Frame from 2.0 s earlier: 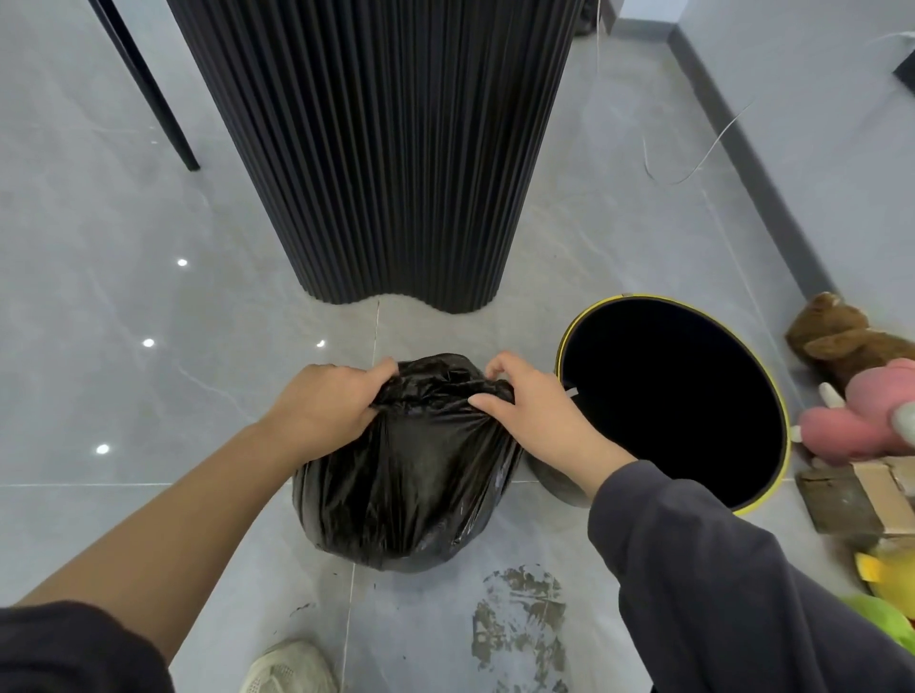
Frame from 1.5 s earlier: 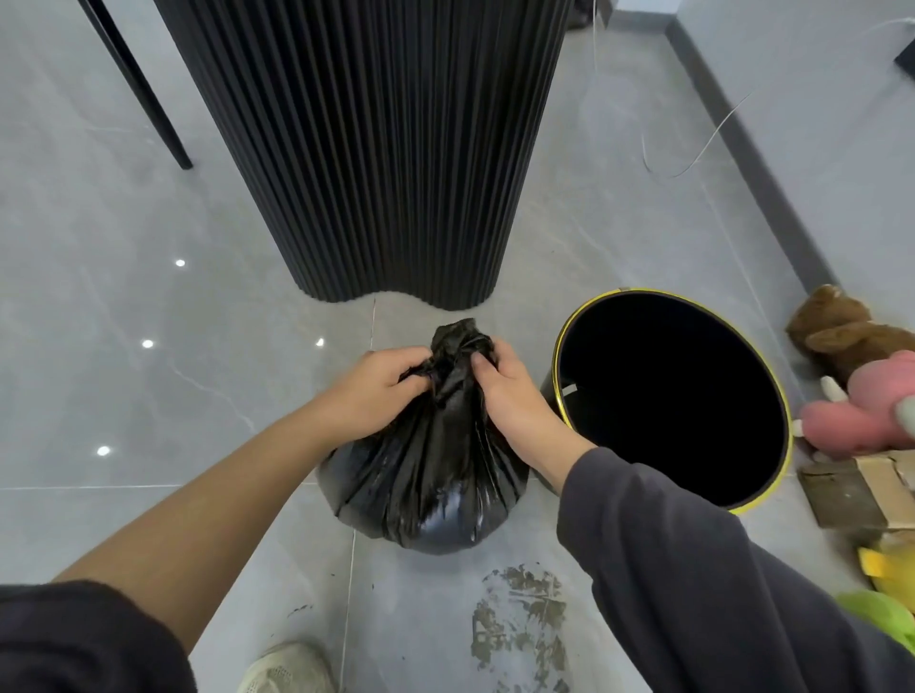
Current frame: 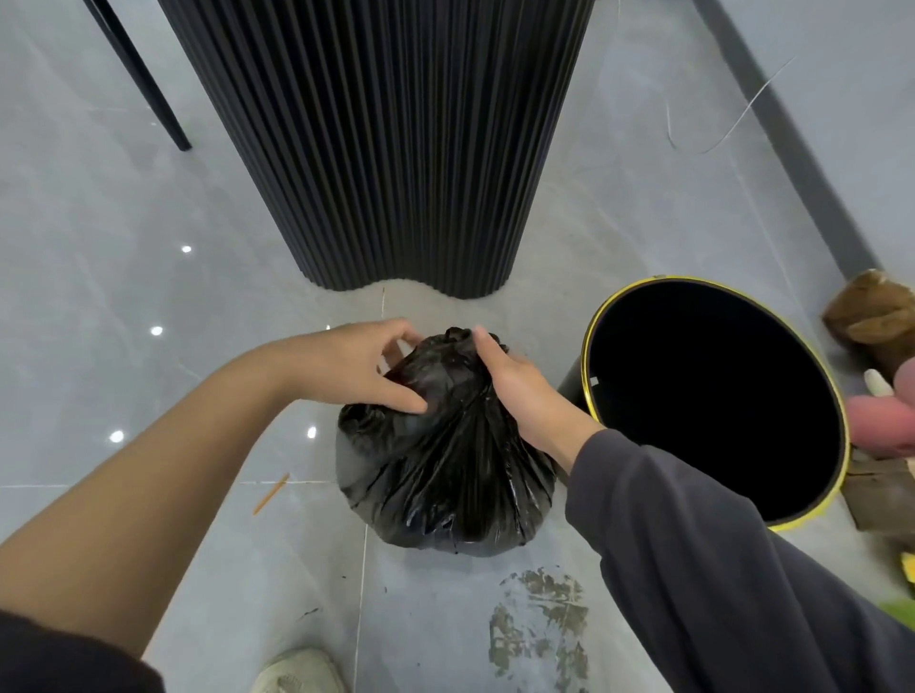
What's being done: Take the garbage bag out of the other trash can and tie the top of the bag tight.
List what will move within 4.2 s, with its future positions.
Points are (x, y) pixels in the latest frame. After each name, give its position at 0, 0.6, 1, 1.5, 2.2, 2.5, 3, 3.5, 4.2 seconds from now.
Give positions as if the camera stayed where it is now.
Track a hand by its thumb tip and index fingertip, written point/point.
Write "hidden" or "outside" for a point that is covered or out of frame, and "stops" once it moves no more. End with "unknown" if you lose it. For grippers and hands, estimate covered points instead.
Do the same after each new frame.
filled black garbage bag: (446, 450) (450, 453) (425, 462) (433, 441) (422, 432) (401, 429) (394, 469) (435, 474) (438, 477)
left hand: (426, 401)/(427, 369) (433, 343)/(445, 344) (426, 326)/(436, 336) (440, 394)/(434, 383) (423, 371)/(412, 373) (430, 361)/(426, 352) (449, 347)/(443, 338) (433, 410)/(408, 351) (464, 479)/(420, 394)
right hand: (463, 322)/(456, 354) (455, 382)/(434, 366) (467, 384)/(449, 391) (447, 333)/(437, 341) (448, 357)/(432, 349) (438, 338)/(417, 334) (443, 340)/(424, 359) (424, 371)/(416, 370) (425, 397)/(424, 393)

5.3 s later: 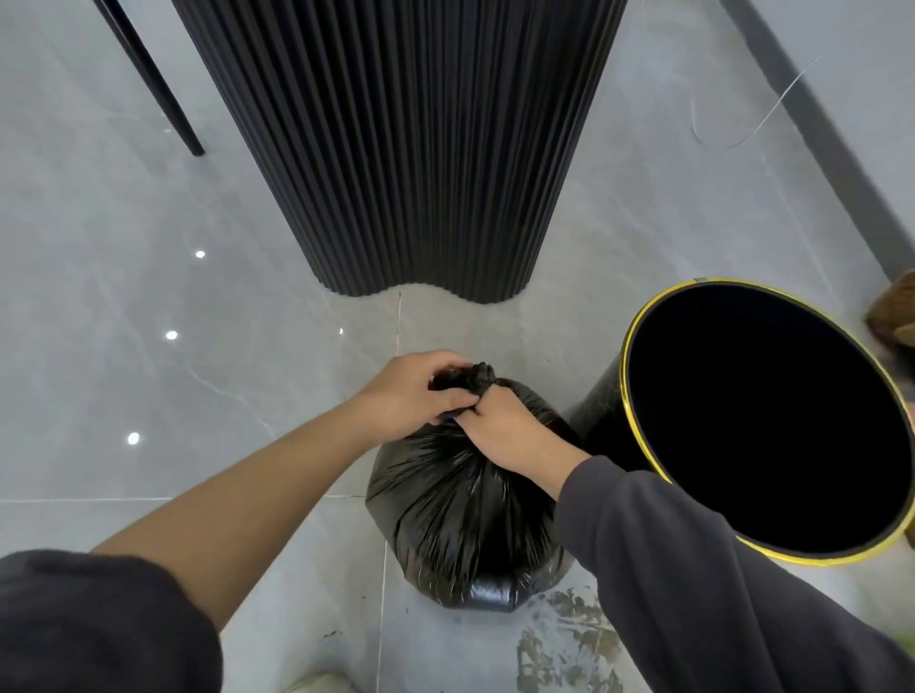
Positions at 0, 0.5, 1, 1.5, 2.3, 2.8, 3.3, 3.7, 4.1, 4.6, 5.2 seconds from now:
filled black garbage bag: (469, 493) (470, 496) (474, 494) (468, 481) (434, 426) (449, 435) (460, 431) (457, 438) (467, 436) (462, 439) (473, 437)
left hand: (474, 393)/(478, 362) (440, 400)/(468, 338) (409, 404)/(435, 369) (455, 394)/(428, 417) (442, 335)/(409, 368) (458, 338)/(429, 371) (464, 347)/(436, 377) (466, 346)/(438, 378) (463, 345)/(437, 378) (462, 345)/(435, 379) (448, 349)/(419, 378)
right hand: (453, 407)/(439, 399) (450, 399)/(444, 410) (462, 404)/(461, 425) (461, 414)/(462, 407) (437, 394)/(462, 378) (446, 396)/(486, 387) (448, 397)/(478, 368) (453, 395)/(482, 367) (452, 392)/(492, 379) (449, 390)/(489, 384) (453, 386)/(457, 365)

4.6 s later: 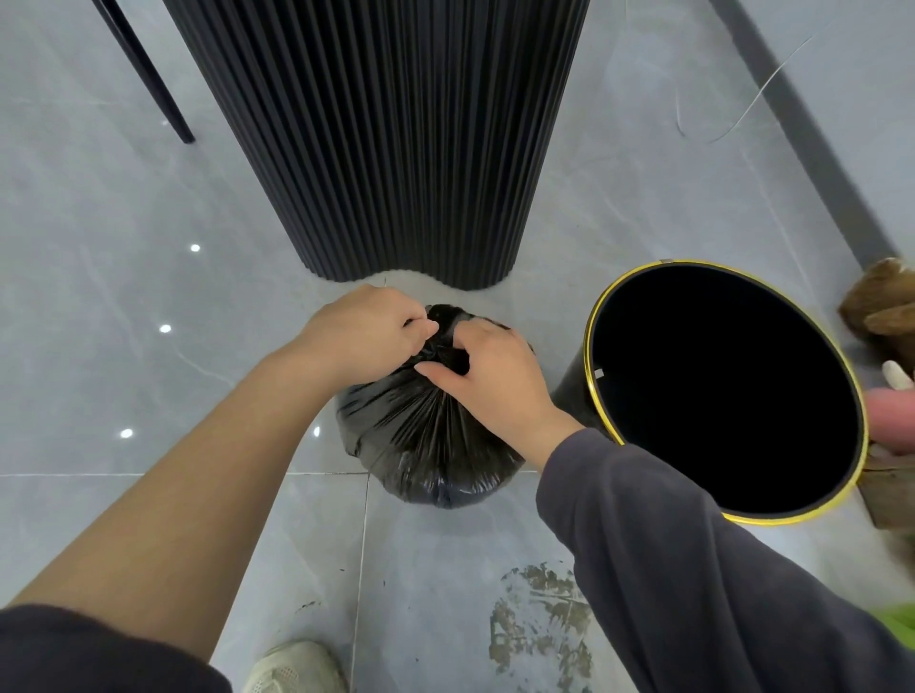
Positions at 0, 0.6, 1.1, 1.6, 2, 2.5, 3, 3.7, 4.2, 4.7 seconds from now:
filled black garbage bag: (432, 409) (442, 407) (425, 420) (441, 407) (439, 419) (445, 454) (455, 448) (454, 441) (443, 437) (435, 416)
left hand: (432, 318)/(406, 350) (418, 321)/(391, 350) (398, 324)/(387, 353) (418, 405)/(400, 427) (435, 427)/(414, 448) (475, 354)/(473, 351) (466, 381)/(472, 371) (445, 369)/(451, 368) (452, 376)/(451, 379) (422, 379)/(450, 378)
right hand: (420, 362)/(460, 358) (425, 358)/(429, 339) (431, 341)/(416, 322) (425, 355)/(424, 356) (451, 375)/(433, 388) (512, 443)/(495, 445) (461, 406)/(456, 421) (465, 390)/(455, 377) (463, 389)/(451, 381) (457, 381)/(450, 370)

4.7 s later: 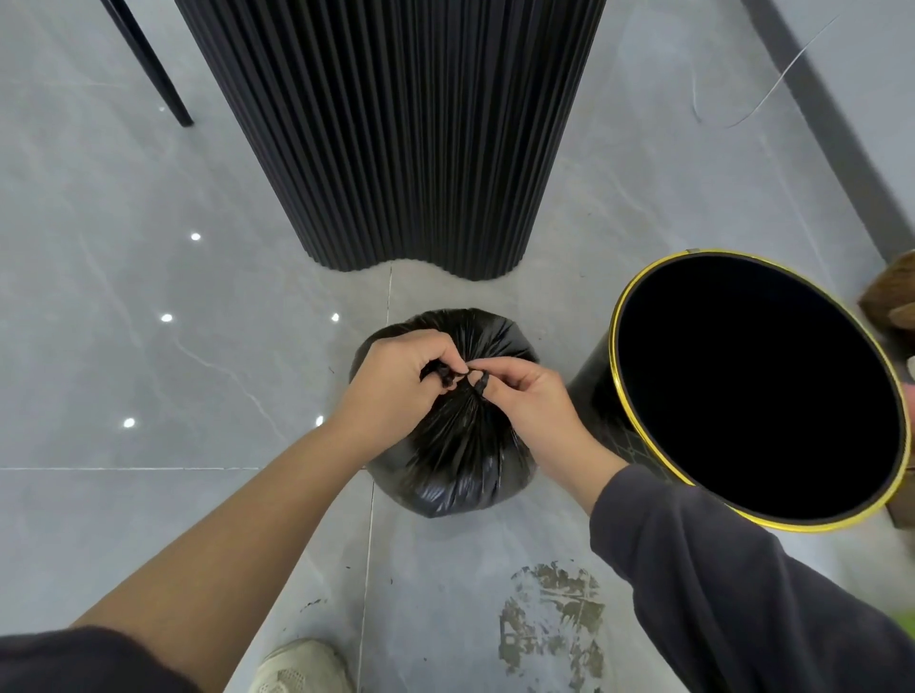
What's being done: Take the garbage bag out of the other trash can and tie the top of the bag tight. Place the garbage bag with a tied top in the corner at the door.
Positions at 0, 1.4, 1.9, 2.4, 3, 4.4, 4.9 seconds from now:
filled black garbage bag: (448, 413) (460, 400) (466, 420) (467, 414) (462, 416) hidden hidden
left hand: (434, 374)/(463, 373) (462, 370)/(472, 377) (465, 358)/(468, 356) (465, 366)/(470, 370) (449, 368)/(452, 371) unknown
right hand: (470, 376)/(463, 365) (469, 379)/(458, 379) (483, 360)/(475, 365) (476, 365)/(471, 364) (466, 385)/(474, 393) unknown

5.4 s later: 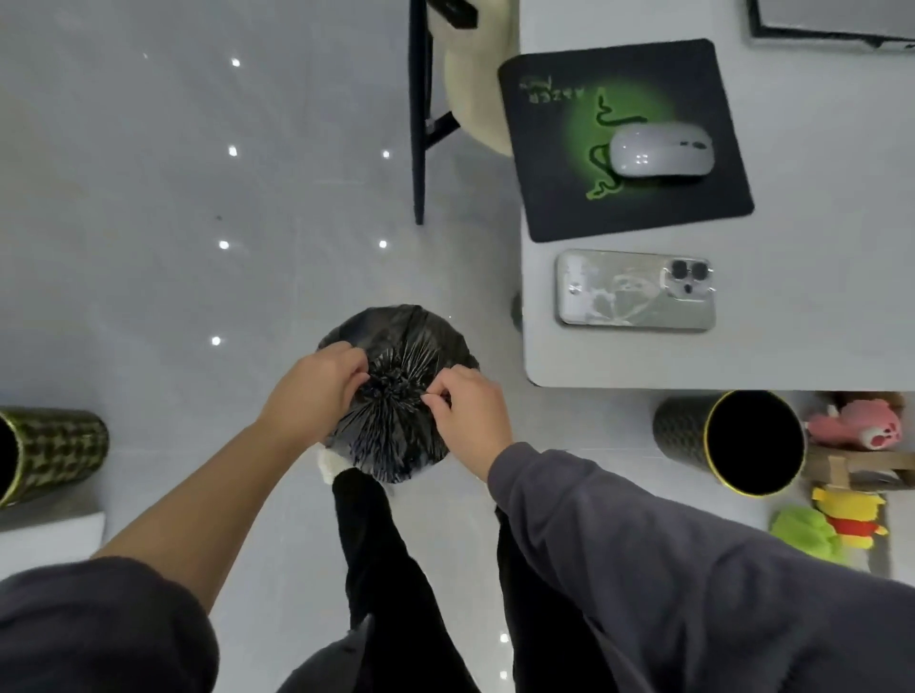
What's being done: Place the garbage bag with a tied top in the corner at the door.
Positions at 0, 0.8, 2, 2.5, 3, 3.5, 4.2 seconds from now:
filled black garbage bag: (396, 391) outside outside outside outside outside outside
left hand: (361, 373)/(358, 380) outside outside outside outside outside outside
right hand: (429, 393)/(432, 406) outside outside outside outside outside outside

